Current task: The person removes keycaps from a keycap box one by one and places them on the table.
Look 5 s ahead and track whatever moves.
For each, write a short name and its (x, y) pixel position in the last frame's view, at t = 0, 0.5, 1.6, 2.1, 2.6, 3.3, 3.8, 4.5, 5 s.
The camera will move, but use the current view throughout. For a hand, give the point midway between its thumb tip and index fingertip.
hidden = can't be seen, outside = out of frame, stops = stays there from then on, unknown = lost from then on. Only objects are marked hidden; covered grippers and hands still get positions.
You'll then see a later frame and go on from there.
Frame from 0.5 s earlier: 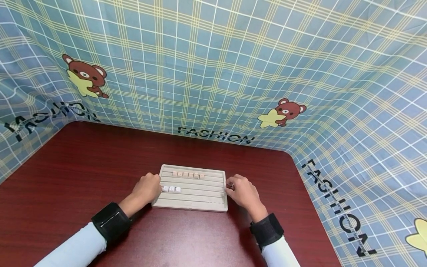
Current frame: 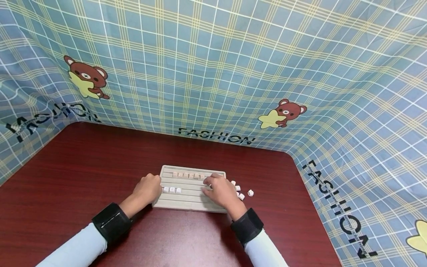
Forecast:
white keycap: (179, 191) (179, 191) (178, 190) (178, 190) (179, 190) (202, 192) (220, 193) (230, 194) (229, 198)
right hand: (203, 188) (182, 191) (178, 191) (178, 191) (180, 191) (203, 193) (219, 194) (230, 196) (229, 200)

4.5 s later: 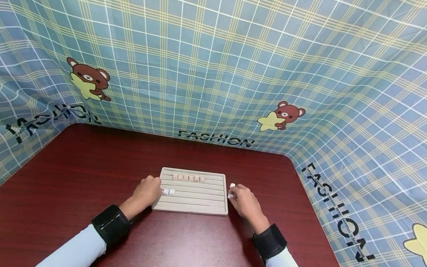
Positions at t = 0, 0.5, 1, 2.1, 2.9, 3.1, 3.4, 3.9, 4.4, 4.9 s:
white keycap: (171, 192) (171, 192) (171, 192) (171, 192) (171, 192) (171, 192) (171, 192) (171, 192) (171, 192) (185, 193)
right hand: (230, 197) (230, 201) (230, 202) (197, 188) (175, 192) (171, 192) (172, 194) (173, 193) (173, 193) (185, 193)

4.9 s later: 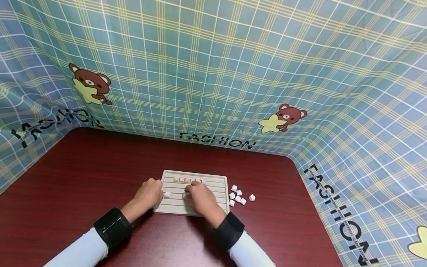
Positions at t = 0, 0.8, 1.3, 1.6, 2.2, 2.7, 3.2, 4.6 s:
white keycap: (186, 195) (226, 200) (235, 202) (238, 205) stops
right hand: (186, 196) (226, 202) (236, 205) (240, 208) (239, 207) (224, 196) (198, 192) (172, 194)

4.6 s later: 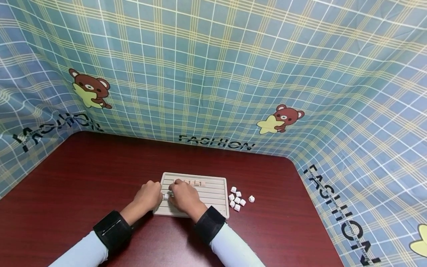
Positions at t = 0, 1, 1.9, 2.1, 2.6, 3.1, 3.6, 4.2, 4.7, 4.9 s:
white keycap: (167, 197) (166, 196) (183, 196) (193, 197) (217, 202) (234, 205) (241, 211) (241, 210) hidden hidden
right hand: (171, 195) (168, 198) (186, 197) (194, 198) (219, 203) (236, 208) (238, 212) (237, 209) (220, 192) (211, 184)

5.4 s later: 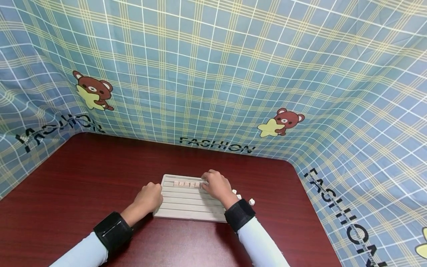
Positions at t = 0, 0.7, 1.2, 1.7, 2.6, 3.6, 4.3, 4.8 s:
pink keycap: (202, 185) (203, 184) (203, 184) (215, 181) (229, 183) (232, 185) stops
right hand: (202, 183) (202, 187) (202, 186) (214, 183) (229, 183) (232, 185) (214, 179) (197, 181)

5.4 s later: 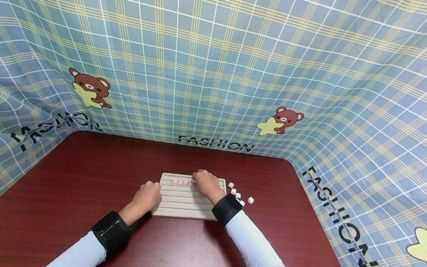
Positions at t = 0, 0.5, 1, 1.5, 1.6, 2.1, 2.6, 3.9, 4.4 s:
pink keycap: (195, 182) (195, 183) (195, 183) (203, 180) (206, 180) (225, 178) (237, 185) hidden hidden
right hand: (193, 183) (193, 184) (194, 184) (201, 181) (204, 182) (222, 179) (236, 184) (232, 182) (215, 179)

